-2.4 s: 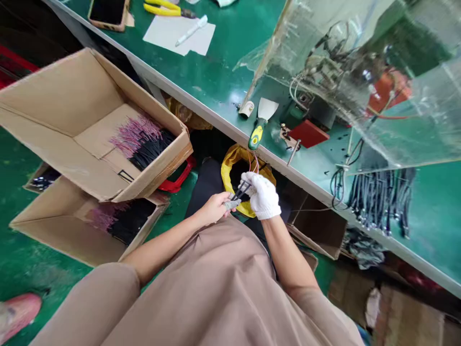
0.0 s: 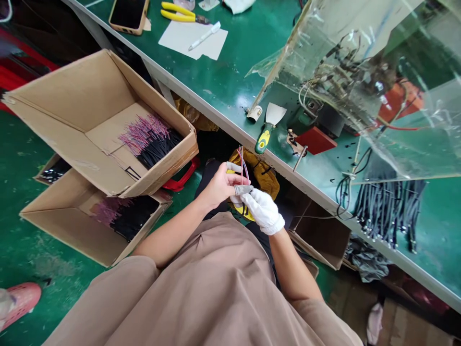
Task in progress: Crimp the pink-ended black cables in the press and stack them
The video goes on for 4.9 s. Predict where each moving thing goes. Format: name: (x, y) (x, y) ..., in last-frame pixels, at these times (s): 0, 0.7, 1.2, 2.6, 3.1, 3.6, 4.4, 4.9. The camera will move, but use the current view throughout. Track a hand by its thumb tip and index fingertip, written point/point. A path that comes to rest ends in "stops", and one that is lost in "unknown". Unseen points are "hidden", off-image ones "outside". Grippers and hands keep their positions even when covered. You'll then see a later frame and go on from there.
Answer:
bunch of pink-ended black cables: (243, 185) (238, 178) (238, 176) (254, 181) (250, 184) stops
left hand: (253, 189)/(237, 172) (253, 179)/(231, 167) (254, 182)/(235, 167) (235, 170)/(221, 155) (237, 186)/(248, 175) (234, 186)/(252, 181) (234, 185)/(252, 182) (238, 179)/(246, 183)
right hand: (241, 194)/(235, 197) (246, 194)/(240, 190) (254, 180)/(249, 180) (261, 178)/(258, 178) (256, 182)/(252, 182) (251, 186)/(247, 185) unknown

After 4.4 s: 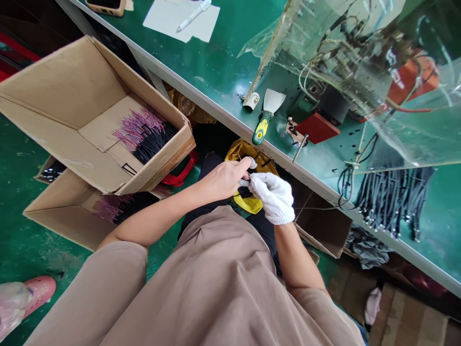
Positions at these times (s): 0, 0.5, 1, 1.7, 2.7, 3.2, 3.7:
bunch of pink-ended black cables: (249, 178) (249, 180) (248, 180) (252, 179) (251, 187) (269, 173) (253, 175)
left hand: (232, 179)/(251, 174) (236, 172)/(245, 176) (238, 168)/(246, 175) (244, 167)/(250, 171) (245, 164)/(246, 170) (218, 144)/(216, 129) (252, 199)/(245, 187)

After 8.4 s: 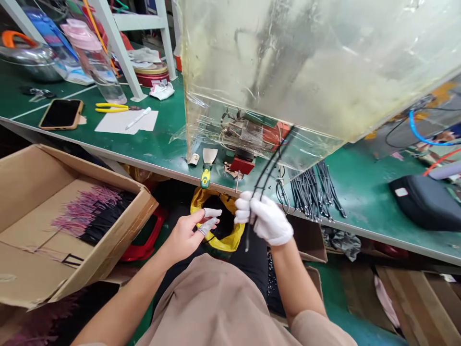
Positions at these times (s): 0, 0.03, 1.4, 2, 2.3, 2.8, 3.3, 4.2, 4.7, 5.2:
pair of black cables: (264, 181) (254, 184) (238, 176) (235, 175) (235, 175) (235, 175) (237, 168) (179, 189) stops
pair of black cables: hidden hidden hidden hidden hidden (333, 182) (333, 178) (240, 185) (239, 179) (241, 178)
left hand: (212, 225)/(219, 214) (211, 225)/(218, 214) (200, 224)/(206, 214) (181, 219)/(182, 209) (195, 218)/(192, 206) (206, 202)/(214, 192) (242, 183)/(238, 181) (185, 210)/(190, 225) (182, 210)/(187, 225) (179, 216)/(186, 230)
right hand: (253, 204)/(246, 198) (244, 207)/(237, 202) (235, 162)/(232, 160) (294, 180)/(291, 181) (309, 191)/(313, 193) (330, 172)/(333, 173) (325, 179)/(324, 176) (235, 201)/(231, 198) (237, 163)/(235, 161) (240, 163)/(235, 159)

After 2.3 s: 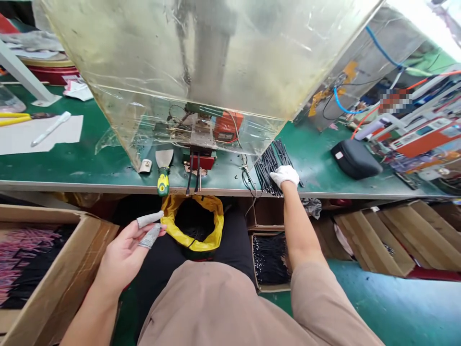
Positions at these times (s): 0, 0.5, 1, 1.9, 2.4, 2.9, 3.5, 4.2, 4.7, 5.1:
pair of black cables: (194, 173) (194, 173) (195, 166) (85, 216) (84, 215) (81, 217) (184, 214) (190, 221) (193, 220) (193, 220)
pair of black cables: hidden (288, 160) (283, 157) (201, 184) (201, 177) (203, 175) (196, 172) stops
left hand: (158, 232)/(156, 219) (172, 210)/(179, 196) (208, 180)/(204, 179) (126, 232)/(142, 246) (124, 233)/(140, 246) (119, 241)/(137, 253) (184, 256)/(185, 268) (191, 257)/(191, 265) (193, 261)/(197, 264) (196, 255)/(197, 263)
right hand: (273, 172)/(277, 173) (284, 151)/(287, 151) (278, 159)/(277, 157) (201, 201)/(199, 198) (197, 161)/(194, 159) (201, 160)/(194, 157) (196, 199)/(184, 210) (193, 204)/(194, 207) stops

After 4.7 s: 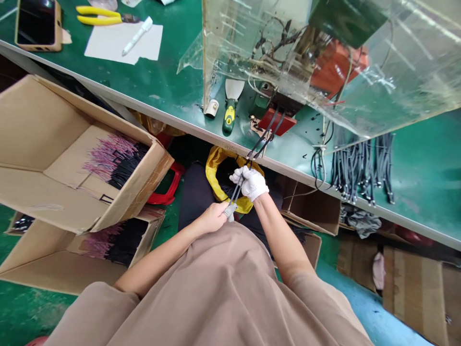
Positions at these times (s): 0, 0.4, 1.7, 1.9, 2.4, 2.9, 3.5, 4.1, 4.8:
pair of black cables: (239, 183) (241, 183) (192, 139) (224, 124) (240, 138) (212, 179) (208, 193) (207, 192) (220, 201)
pair of black cables: (269, 133) (269, 133) (269, 133) (269, 133) (275, 124) (247, 167) (254, 195) (237, 193) (244, 205)
left hand: (225, 215)/(228, 219) (229, 212)/(229, 218) (238, 170)/(231, 161) (264, 143)/(255, 133) (260, 154)/(257, 166) (232, 205)/(226, 218) (224, 229)/(216, 241) (229, 220)/(223, 235) (228, 231)/(216, 237)

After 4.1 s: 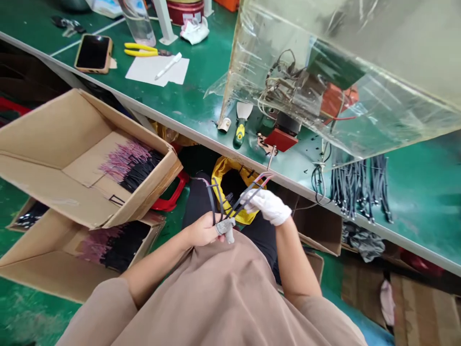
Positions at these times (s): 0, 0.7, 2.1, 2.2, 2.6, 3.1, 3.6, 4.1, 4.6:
pair of black cables: (215, 197) (225, 207) (242, 197) (246, 196) (248, 207) (194, 186) (136, 162) (136, 166) hidden
pair of black cables: (243, 200) (249, 213) (264, 198) (264, 197) (265, 212) (214, 176) (131, 154) (138, 163) hidden
left hand: (235, 225)/(227, 241) (231, 238)/(219, 244) (247, 228)/(240, 233) (247, 225)/(240, 228) (247, 241)/(240, 238) (220, 218)/(208, 232) (145, 151)/(151, 157) (158, 165)/(160, 165) (199, 184)/(201, 175)
right hand: (248, 194)/(243, 195) (227, 194)/(222, 198) unknown

